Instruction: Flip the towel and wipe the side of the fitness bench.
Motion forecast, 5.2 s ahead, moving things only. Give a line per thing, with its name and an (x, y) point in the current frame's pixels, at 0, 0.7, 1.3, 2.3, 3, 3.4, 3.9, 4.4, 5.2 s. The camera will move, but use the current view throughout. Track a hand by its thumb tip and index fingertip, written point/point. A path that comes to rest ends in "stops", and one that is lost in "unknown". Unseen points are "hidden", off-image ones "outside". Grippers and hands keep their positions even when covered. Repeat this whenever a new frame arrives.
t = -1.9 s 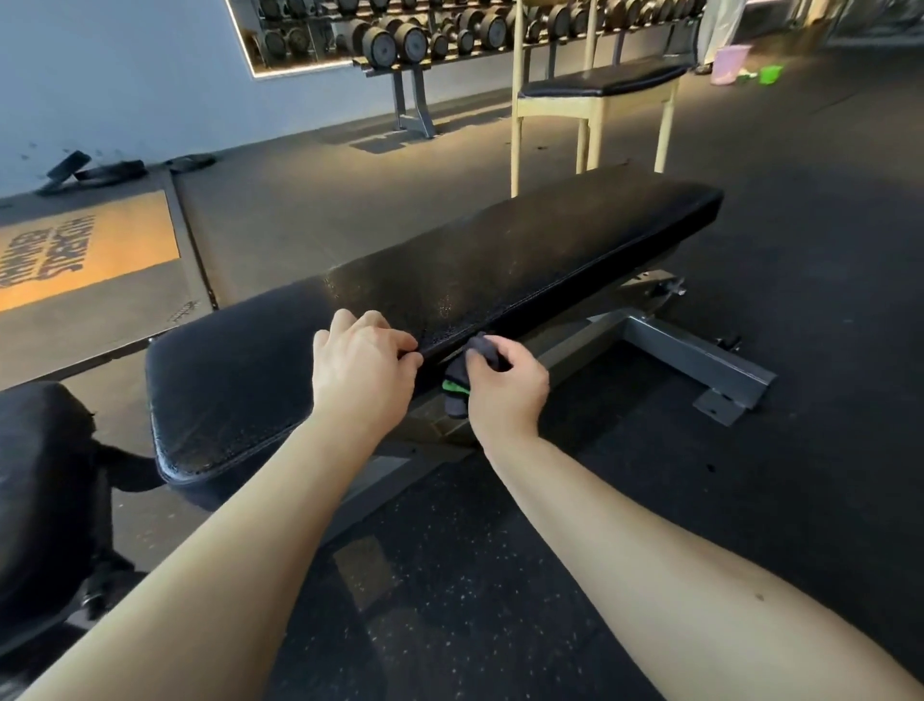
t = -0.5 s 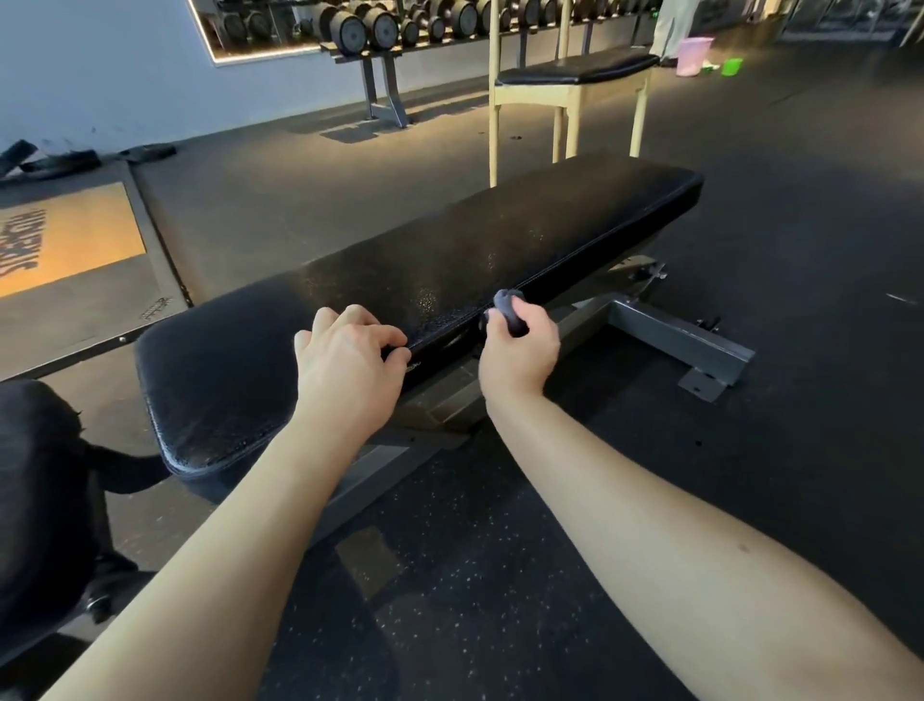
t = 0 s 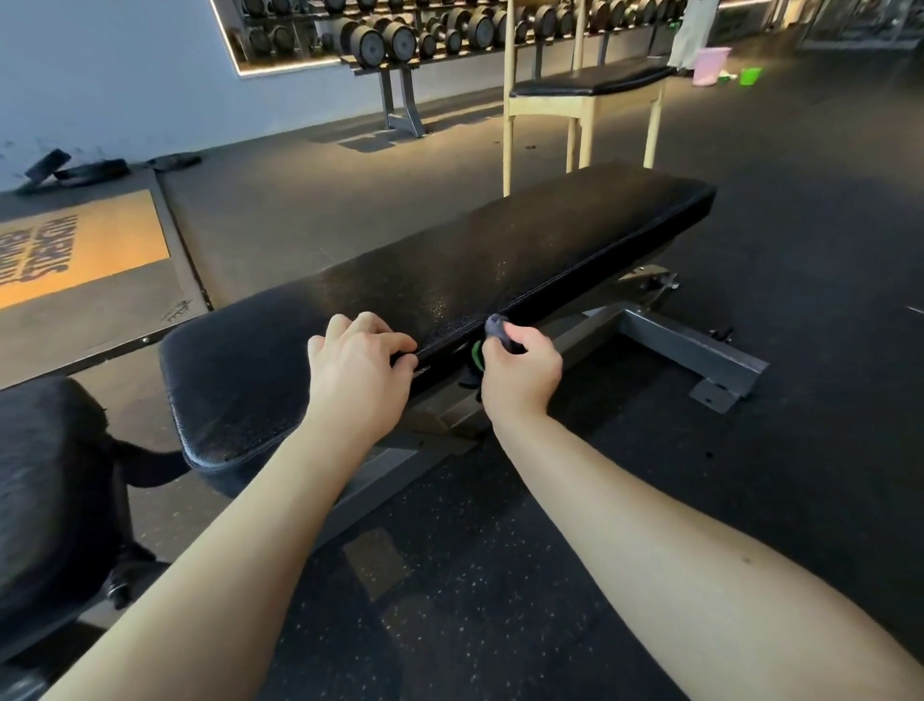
gray and green towel: (491, 341) (482, 345) (509, 332) (487, 330) (393, 408) (391, 405) (392, 409) (409, 395) (483, 360)
left hand: (408, 341)/(413, 333) (393, 346)/(390, 345) (392, 348)/(392, 345) (376, 360)/(372, 359) (340, 380)/(344, 381) (331, 384)/(333, 385) stops
right hand: (487, 339)/(495, 327) (491, 323)/(494, 319) (512, 317)/(518, 317) (480, 324)/(492, 320) (383, 399)/(395, 399) (385, 402)/(392, 400) (392, 402)/(395, 400) (416, 376)/(423, 380) (495, 346)/(508, 343)

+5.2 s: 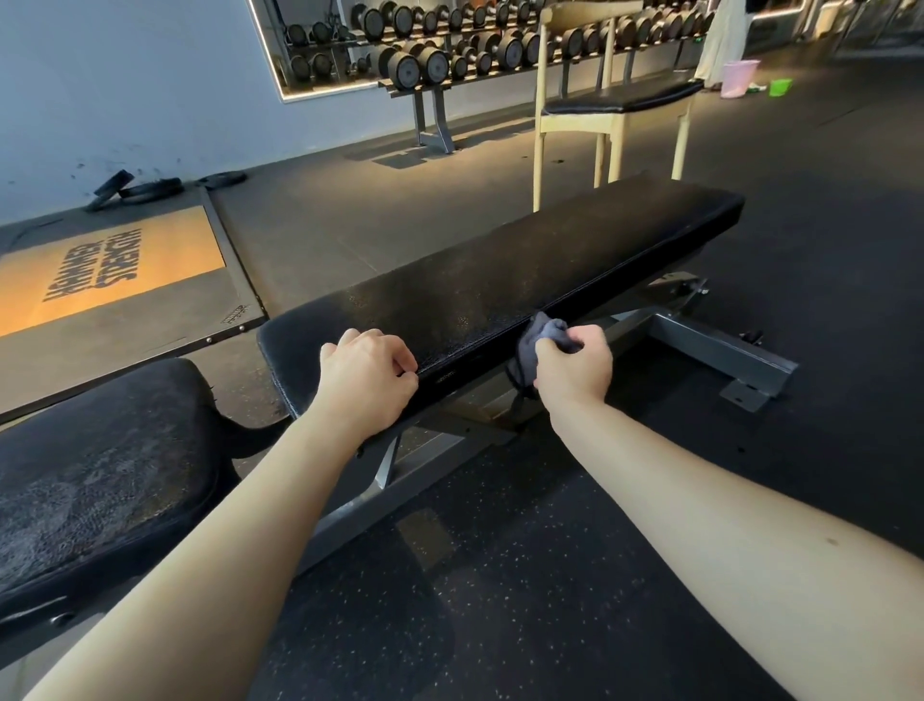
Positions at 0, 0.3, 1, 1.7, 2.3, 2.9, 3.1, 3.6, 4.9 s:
gray and green towel: (536, 347) (516, 343) (495, 353) (417, 400) (425, 364) (457, 373) (474, 358) (449, 384) (324, 463)
left hand: (409, 362)/(415, 366) (409, 362)/(415, 366) (406, 364)/(408, 367) (389, 374)/(389, 379) (372, 395)/(368, 397) (354, 397)/(363, 399) (342, 406)/(334, 410) (322, 413)/(314, 420) (327, 461)/(305, 451)
right hand: (547, 335)/(558, 332) (510, 339)/(522, 330) (490, 340)/(498, 334) (418, 385)/(426, 377) (429, 369)/(421, 359) (456, 357)/(461, 355) (469, 351)/(471, 345) (441, 371)/(454, 360) (349, 455)/(320, 437)

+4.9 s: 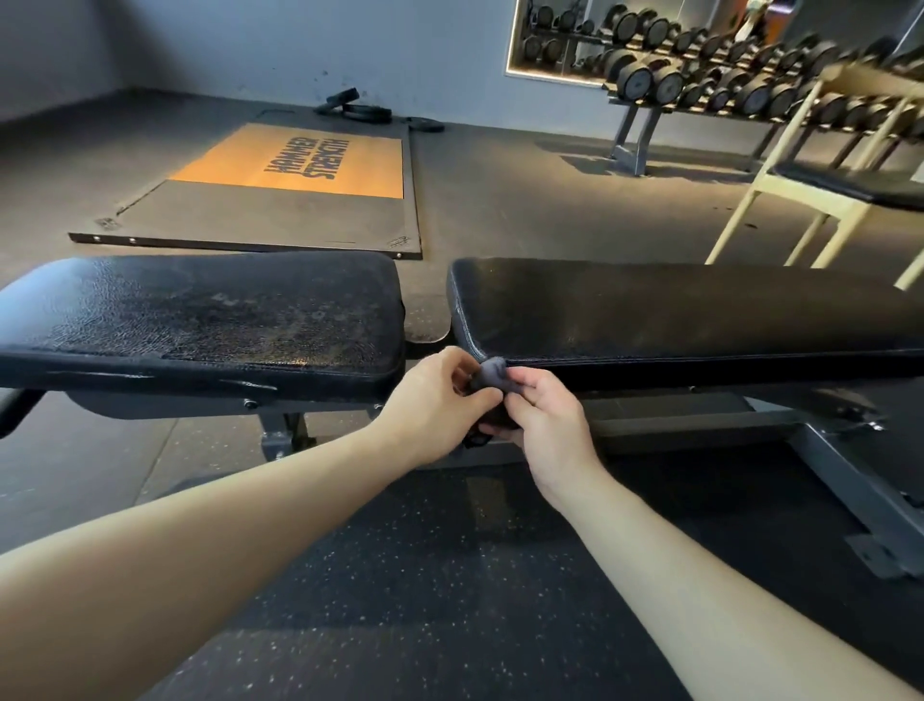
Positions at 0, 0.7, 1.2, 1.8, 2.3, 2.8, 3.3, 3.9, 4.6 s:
gray and green towel: (492, 390) (493, 389) (487, 377) (477, 451) (432, 494) (435, 512) (456, 515) (439, 527) (419, 539)
left hand: (500, 389)/(480, 373) (482, 381)/(486, 375) (476, 366)/(486, 361) (480, 427)/(491, 421) (403, 488)/(427, 477) (400, 504)/(427, 489) (419, 520)/(429, 497) (433, 512)/(430, 492) (410, 470)/(418, 484)
right hand: (511, 394)/(500, 368) (529, 374)/(523, 348) (540, 372)/(527, 347) (544, 413)/(527, 390) (460, 503)/(448, 466) (450, 482)/(434, 479) (462, 467)/(445, 476) (449, 481)/(445, 478) (460, 487)/(465, 504)

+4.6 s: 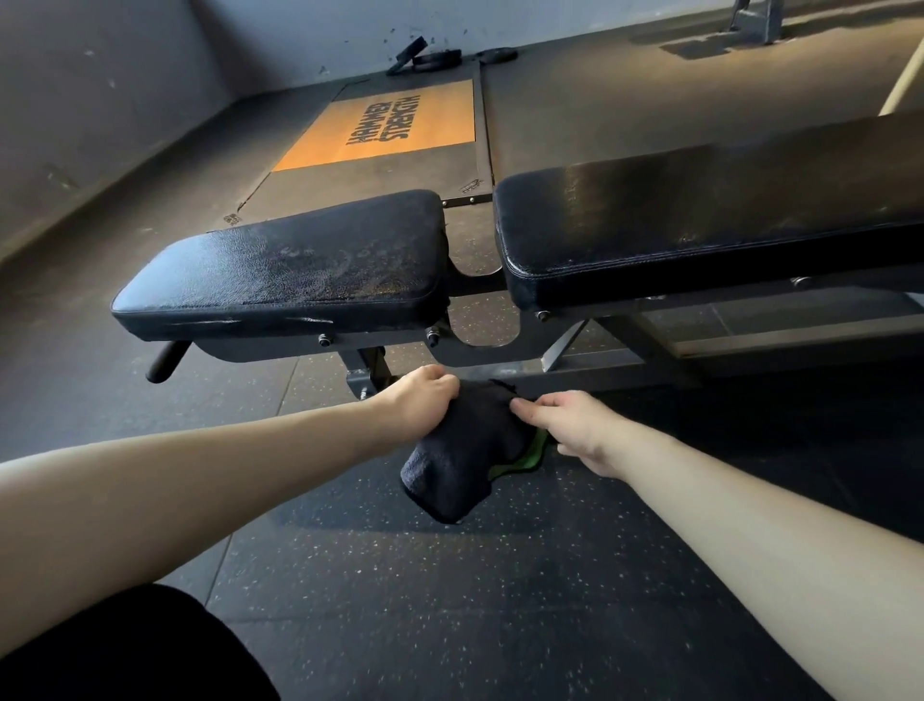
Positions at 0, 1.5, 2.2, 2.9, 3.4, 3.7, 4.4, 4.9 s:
gray and green towel: (466, 448) (457, 415) (453, 319) (404, 341) (384, 332) (382, 327) (346, 329) (329, 333)
left hand: (451, 385)/(458, 397) (435, 399)/(421, 393) (384, 291)/(382, 268) (357, 286)/(360, 276) (341, 284)/(353, 279) (326, 286)/(326, 288) (286, 283)/(300, 285) (279, 282)/(303, 283)
right hand: (505, 402)/(515, 420) (465, 413)/(475, 410) (447, 302)/(462, 287) (410, 311)/(435, 310) (399, 311)/(418, 304) (399, 309)/(414, 304) (356, 315)/(370, 314) (340, 315)/(346, 314)

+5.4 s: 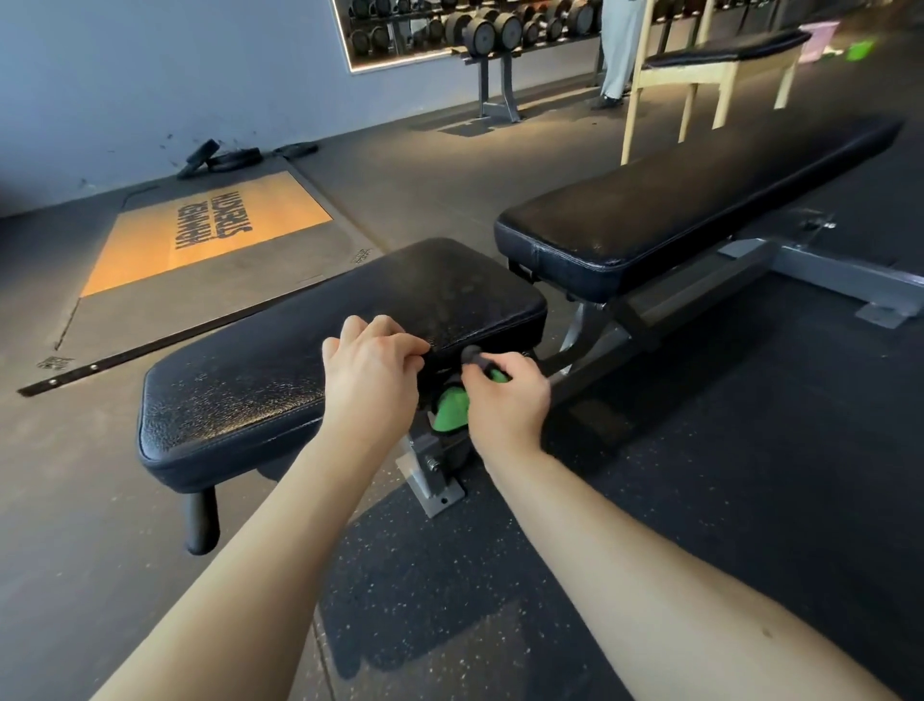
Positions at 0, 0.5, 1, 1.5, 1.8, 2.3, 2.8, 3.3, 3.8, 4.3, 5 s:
gray and green towel: (461, 393) (441, 400) (459, 391) (458, 389) (422, 412) (461, 397) (431, 415) (435, 416) (498, 369) (456, 378) (365, 413)
left hand: (410, 346)/(423, 340) (384, 358)/(403, 346) (365, 366)/(373, 358) (353, 372)/(354, 367) (356, 375)/(357, 372) (355, 376)/(357, 374) (356, 377)/(358, 374) (355, 375)/(357, 374) (355, 373)/(359, 368) (296, 393)/(297, 385) (263, 402)/(273, 395)
right hand: (469, 365)/(473, 361) (456, 370)/(459, 369) (468, 363)/(472, 360) (473, 355)/(472, 356) (432, 376)/(434, 376) (469, 366)/(468, 362) (441, 376)/(441, 375) (450, 376)/(451, 376) (505, 344)/(505, 340) (459, 349)/(467, 344) (377, 382)/(385, 381)

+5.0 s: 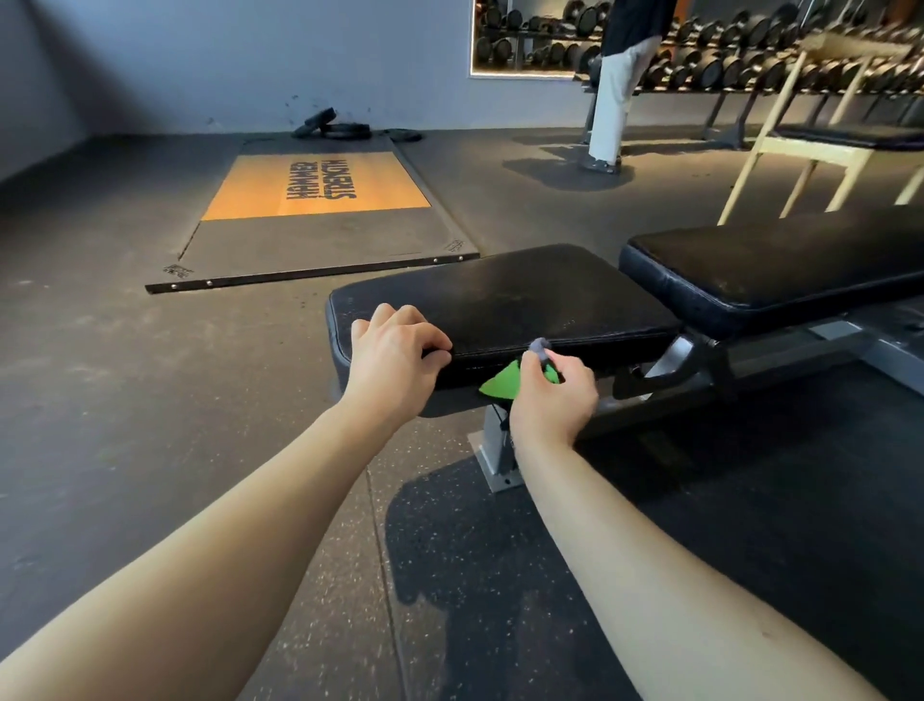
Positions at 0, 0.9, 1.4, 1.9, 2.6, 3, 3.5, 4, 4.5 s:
gray and green towel: (515, 374) (491, 392) (466, 402) (443, 405) (483, 390) (387, 410) (373, 412) (426, 392) (356, 420)
left hand: (445, 341)/(448, 338) (439, 345)/(444, 339) (440, 344)/(446, 338) (441, 343)/(447, 338) (388, 359)/(383, 354) (358, 371)/(355, 356) (350, 373)/(343, 359) (347, 372)/(344, 361) (365, 425)/(347, 389)
right hand: (536, 350)/(538, 352) (511, 361)/(508, 365) (489, 367)/(491, 366) (470, 367)/(470, 365) (505, 361)/(504, 356) (406, 374)/(414, 371) (391, 379)/(398, 374) (448, 363)/(451, 358) (367, 376)/(365, 372)

